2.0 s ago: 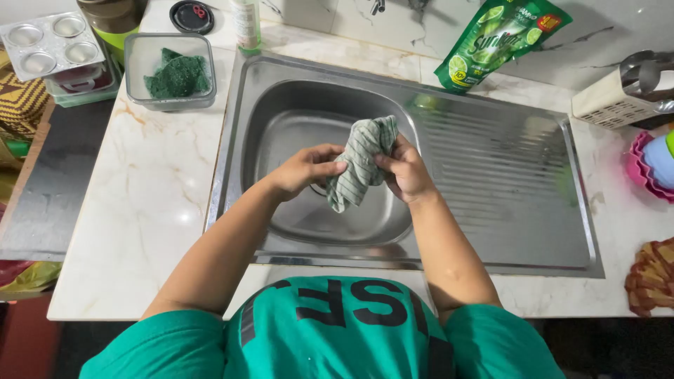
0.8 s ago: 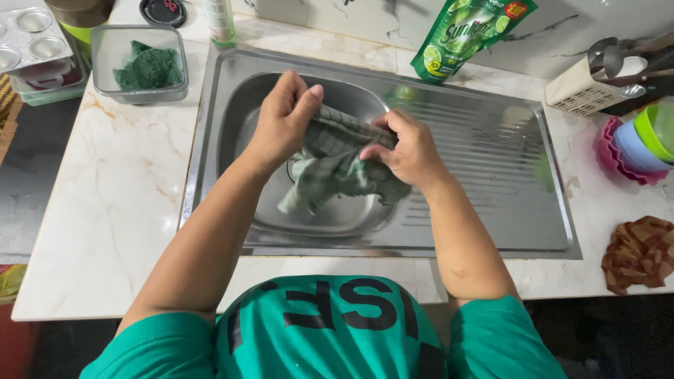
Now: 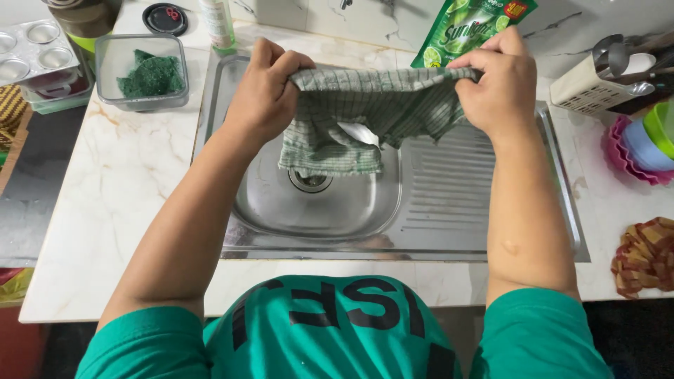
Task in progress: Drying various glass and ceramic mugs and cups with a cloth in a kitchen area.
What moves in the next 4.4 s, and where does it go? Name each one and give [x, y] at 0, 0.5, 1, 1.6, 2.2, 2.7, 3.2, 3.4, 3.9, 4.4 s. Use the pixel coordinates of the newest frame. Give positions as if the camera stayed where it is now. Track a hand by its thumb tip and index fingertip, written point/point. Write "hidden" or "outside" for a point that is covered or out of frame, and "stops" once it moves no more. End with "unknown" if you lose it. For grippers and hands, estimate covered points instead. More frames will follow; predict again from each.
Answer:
green-and-white striped dishcloth: [369, 111] [395, 96] [378, 116] [335, 139] [331, 165] [361, 128] [334, 173] [347, 149] [357, 174] [318, 162]
left hand: [285, 84]/[307, 66] [282, 110]/[291, 77] [244, 117]/[238, 102] [277, 84]/[277, 71] [334, 123]/[362, 92] [276, 95]/[295, 73] [292, 143]/[277, 101] [299, 144]/[274, 96] [299, 177]/[299, 165] [321, 168]/[330, 170]
right hand: [465, 82]/[455, 71] [497, 54]/[487, 31] [544, 82]/[549, 71] [448, 112]/[447, 103] [344, 179]/[353, 153] [424, 147]/[442, 129] [395, 167]/[403, 141] [405, 154]/[408, 133] [399, 164]/[408, 157] [324, 198]/[328, 175]

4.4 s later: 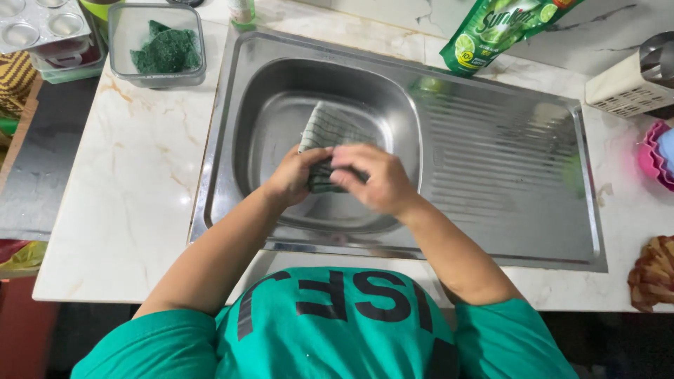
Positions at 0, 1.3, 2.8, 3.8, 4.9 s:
green-and-white striped dishcloth: [329, 142] [343, 176] [273, 220] [399, 76] [427, 197]
left hand: [331, 149]/[339, 151] [337, 168]/[344, 155] [185, 115]/[230, 109] [200, 132]/[230, 116] [197, 111]/[225, 101]
right hand: [333, 181]/[339, 158] [332, 199]/[359, 140] [294, 243]/[266, 222] [399, 74]/[424, 63] [426, 205]/[438, 206]

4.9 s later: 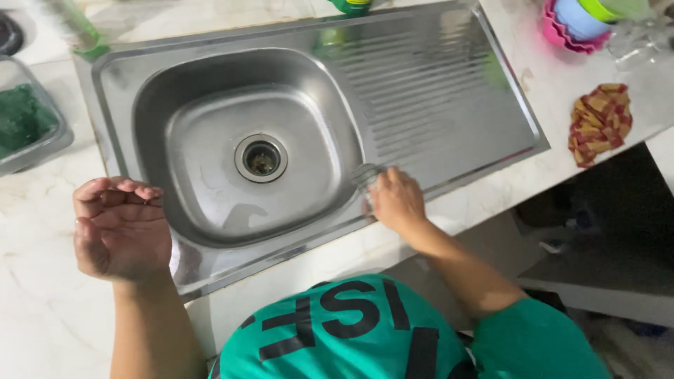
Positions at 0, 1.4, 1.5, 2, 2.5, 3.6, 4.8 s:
red-and-yellow checked cloth: [599, 123] [587, 211] [662, 238] outside outside outside outside
left hand: [78, 227]/[107, 199] [501, 206]/[549, 161] [538, 224]/[581, 185] outside outside outside outside
right hand: [370, 189]/[381, 184] [626, 218]/[614, 215] outside outside outside outside outside

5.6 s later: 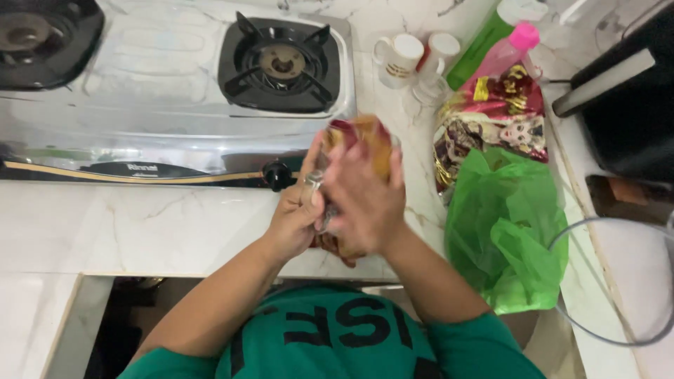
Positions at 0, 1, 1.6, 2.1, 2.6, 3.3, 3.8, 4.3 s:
red-and-yellow checked cloth: [356, 179] [375, 226] [350, 225] [346, 231] [343, 238] [351, 240] [349, 243] [333, 242]
large clear glass mug: [335, 184] [325, 157] [343, 162] [335, 155] [338, 175] [339, 173] [346, 189] [329, 152]
left hand: [315, 194]/[318, 218] [276, 153]/[289, 118] [305, 156]/[316, 121] [268, 150]/[314, 131] [278, 166]/[301, 194] [276, 168]/[299, 198] [264, 172]/[306, 187] [296, 156]/[291, 116]
right hand: [331, 221]/[328, 172] [419, 194]/[409, 177] [370, 133]/[387, 86] [369, 167]/[388, 115] [352, 194]/[373, 143] [400, 127]/[409, 85] [393, 133]/[388, 144] [343, 158]/[353, 111]

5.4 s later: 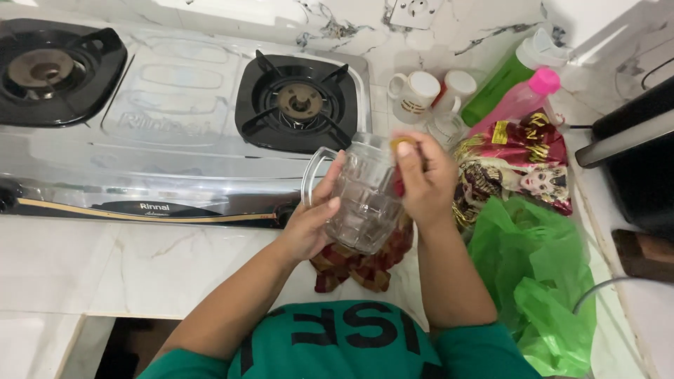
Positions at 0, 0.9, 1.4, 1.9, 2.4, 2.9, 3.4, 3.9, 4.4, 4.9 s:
red-and-yellow checked cloth: [363, 258] [352, 262] [391, 218] [364, 249] [370, 249] [371, 249] [374, 241] [406, 218] [358, 219] [400, 223]
large clear glass mug: [365, 195] [334, 187] [329, 166] [341, 173] [339, 185] [335, 193] [331, 195] [314, 177] [324, 165] [361, 220]
left hand: [334, 201]/[344, 156] [314, 189]/[329, 141] [333, 188]/[309, 128] [358, 218]/[300, 148] [332, 216]/[308, 117] [335, 217]/[307, 128] [302, 194]/[329, 143] [300, 190]/[269, 116] [342, 207]/[282, 132] [352, 238]/[338, 156]
right hand: [406, 146]/[397, 141] [347, 220]/[366, 168] [481, 190]/[444, 160] [394, 181]/[409, 149] [418, 188]/[412, 167] [400, 189]/[404, 156] [382, 267]/[401, 202] [432, 214]/[441, 181] [355, 240]/[370, 188] [407, 148]/[382, 155]

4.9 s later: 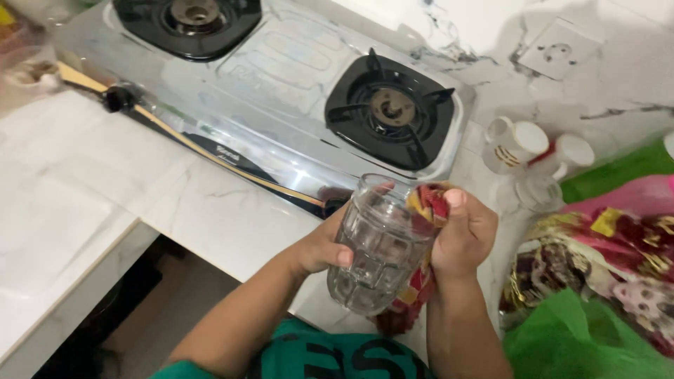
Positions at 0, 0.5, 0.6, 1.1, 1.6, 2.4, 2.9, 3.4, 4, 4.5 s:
red-and-yellow checked cloth: [416, 268] [375, 248] [382, 249] [378, 306] [363, 292] [370, 247] [387, 231] [387, 232] [358, 245] [370, 239]
large clear glass mug: [377, 247] [346, 242] [350, 244] [353, 239] [351, 241] [387, 196] [386, 177] [375, 143] [380, 132] [380, 135]
left hand: [357, 261]/[383, 176] [332, 257]/[332, 171] [336, 262]/[330, 172] [343, 259]/[328, 173] [340, 260]/[328, 176] [366, 211]/[398, 131] [356, 172]/[399, 114] [336, 129]/[382, 87] [346, 120]/[391, 120] [345, 120]/[401, 128]
right hand: [456, 194]/[427, 192] [376, 253]/[391, 184] [383, 256]/[401, 196] [392, 286]/[402, 230] [357, 276]/[368, 249] [401, 212]/[437, 170] [429, 174]/[461, 124] [434, 171]/[459, 135] [371, 199]/[370, 182] [393, 203]/[394, 179]

